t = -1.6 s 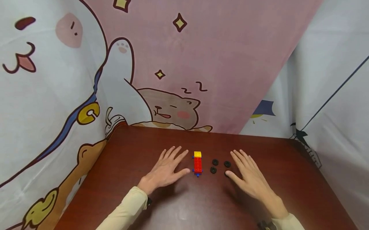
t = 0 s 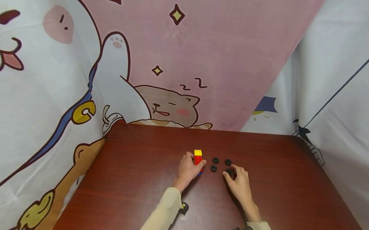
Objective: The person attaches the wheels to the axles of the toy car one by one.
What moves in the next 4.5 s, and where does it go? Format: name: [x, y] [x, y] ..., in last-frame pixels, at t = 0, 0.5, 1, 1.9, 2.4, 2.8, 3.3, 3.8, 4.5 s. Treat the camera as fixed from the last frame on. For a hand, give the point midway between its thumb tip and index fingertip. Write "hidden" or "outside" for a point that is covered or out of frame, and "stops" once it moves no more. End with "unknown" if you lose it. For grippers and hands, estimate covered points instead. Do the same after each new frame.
red, yellow and blue toy car: [198, 161] [198, 160] [196, 157] [212, 134] [211, 131] [209, 128] [208, 130] stops
small black toy wheel: [228, 171] [227, 171] [225, 165] [219, 145] [217, 143] [214, 137] [213, 140] [210, 140] [209, 141]
left hand: [203, 160] [201, 162] [200, 157] [216, 136] [217, 136] [216, 133] [214, 135] [212, 136] [212, 138]
right hand: [232, 169] [230, 172] [228, 166] [220, 146] [217, 143] [220, 134] [215, 135] [214, 135] [212, 137]

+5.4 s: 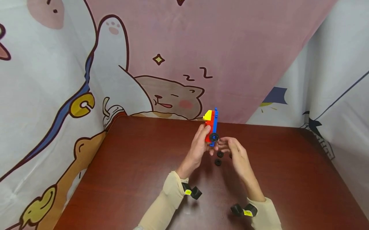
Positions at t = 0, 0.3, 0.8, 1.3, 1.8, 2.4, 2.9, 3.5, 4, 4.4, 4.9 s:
red, yellow and blue toy car: [212, 127] [210, 126] [208, 125] [208, 125] [209, 126] [205, 127] [209, 131] [215, 134] [212, 137] stops
small black toy wheel: [214, 137] [213, 137] [211, 136] [210, 136] [211, 137] [210, 134] [213, 140] [218, 145] [213, 149] stops
small black toy wheel: [218, 162] [218, 162] [218, 162] [218, 162] [217, 162] [219, 140] [225, 124] [222, 124] [219, 126] [216, 128] [216, 129]
right hand: [229, 140] [234, 154] [225, 163] [222, 164] [221, 163] [223, 139] [228, 125] [225, 125] [221, 128] [218, 130] [223, 124]

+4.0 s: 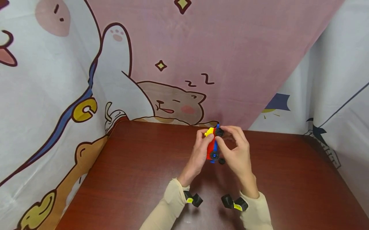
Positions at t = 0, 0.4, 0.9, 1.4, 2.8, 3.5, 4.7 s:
red, yellow and blue toy car: [213, 143] [211, 145] [213, 146] [214, 147] [209, 140] [213, 133] [214, 130]
small black toy wheel: [214, 155] [214, 156] [214, 158] [215, 159] [216, 151] [222, 145] hidden
small black toy wheel: [220, 132] [217, 134] [217, 135] [217, 135] [214, 129] [222, 123] hidden
right hand: [222, 134] [220, 136] [225, 130] [220, 133] [226, 136] [218, 143] [223, 143]

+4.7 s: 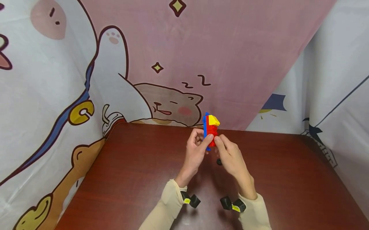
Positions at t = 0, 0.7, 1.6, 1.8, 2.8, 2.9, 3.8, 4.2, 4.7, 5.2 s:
red, yellow and blue toy car: [211, 131] [217, 130] [208, 129] [209, 129] [212, 132] [212, 132] [214, 133] [217, 133] [218, 133] [222, 134]
small black toy wheel: hidden [210, 121] [202, 121] [202, 121] [206, 123] [206, 124] [207, 124] [209, 125] [210, 124] [214, 125]
small black toy wheel: hidden hidden [232, 163] [232, 163] [233, 163] [233, 162] [227, 138] [218, 143] [215, 144] [219, 143]
left hand: [213, 135] [213, 134] [210, 134] [210, 134] [213, 136] [213, 136] [214, 138] [217, 138] [219, 139] [222, 141]
right hand: [220, 143] [221, 142] [239, 145] [244, 152] [237, 164] [237, 163] [229, 140] [220, 144] stops

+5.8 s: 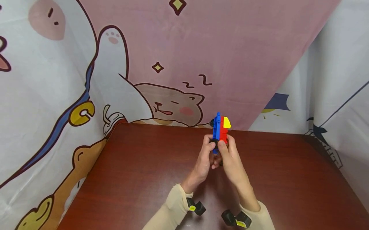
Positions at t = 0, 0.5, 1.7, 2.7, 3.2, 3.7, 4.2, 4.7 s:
red, yellow and blue toy car: [221, 133] [222, 134] [230, 138] [221, 151] [217, 149] stops
small black toy wheel: [212, 143] hidden [218, 148] hidden hidden hidden hidden hidden
small black toy wheel: [212, 123] [214, 124] [223, 127] [213, 137] [208, 137] stops
small black toy wheel: [220, 144] hidden [225, 152] [216, 164] [212, 162] stops
small black toy wheel: [221, 162] [221, 162] [221, 162] [221, 162] [221, 162] [221, 162] [224, 160] [233, 138]
left hand: [220, 142] [221, 143] [230, 148] [222, 140] [218, 137] stops
right hand: [225, 138] [222, 140] [236, 137] [230, 139] [230, 145] [226, 162] [227, 159] [237, 139]

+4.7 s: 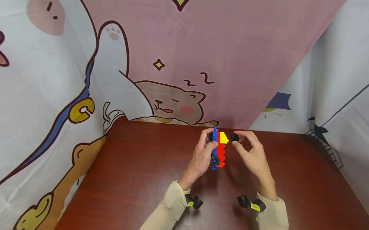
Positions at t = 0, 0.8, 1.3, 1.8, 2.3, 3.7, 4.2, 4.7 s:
red, yellow and blue toy car: [219, 149] [222, 154] [221, 155] [224, 157] [222, 159] [222, 140] [221, 139] [218, 140]
small black toy wheel: [215, 160] [219, 166] [219, 166] [221, 169] [220, 171] [217, 150] [213, 150] hidden
small black toy wheel: [235, 137] [224, 142] [222, 143] hidden hidden [216, 128] [212, 128] hidden
left hand: [220, 136] [224, 139] [225, 138] [225, 139] [226, 142] [216, 132] [216, 134] [220, 138]
right hand: [238, 138] [227, 144] [225, 144] [226, 138] [226, 137] [222, 142] [227, 138] [225, 139]

